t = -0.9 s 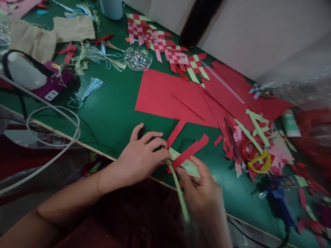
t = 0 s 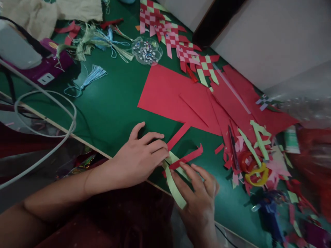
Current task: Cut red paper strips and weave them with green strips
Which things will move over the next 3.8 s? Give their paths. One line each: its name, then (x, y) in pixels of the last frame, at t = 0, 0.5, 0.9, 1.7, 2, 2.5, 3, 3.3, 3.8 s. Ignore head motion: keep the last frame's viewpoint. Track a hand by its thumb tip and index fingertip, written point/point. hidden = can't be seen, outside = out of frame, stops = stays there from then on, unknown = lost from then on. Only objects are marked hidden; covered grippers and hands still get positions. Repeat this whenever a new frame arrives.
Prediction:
folded red paper strip: (184, 160) (185, 158) (186, 162) (184, 153) (185, 151) (184, 150) (180, 145) stops
bunch of light green paper strips: (177, 174) (175, 175) (180, 178) (182, 176) (182, 170) (176, 169) (175, 166) (175, 167) (177, 169)
left hand: (159, 157)/(165, 156) (157, 156)/(165, 157) (161, 159)/(163, 158) (164, 166)/(166, 157) (164, 166)/(164, 157) (162, 159)/(164, 158) (161, 157)/(165, 159) (160, 160)/(163, 164) (165, 168)/(170, 168)
right hand: (176, 181)/(171, 172) (171, 172)/(171, 165) (183, 176)/(183, 170) (229, 186)/(235, 171) (171, 177)/(168, 168) (184, 161)/(186, 150) (181, 149)/(176, 146) stops

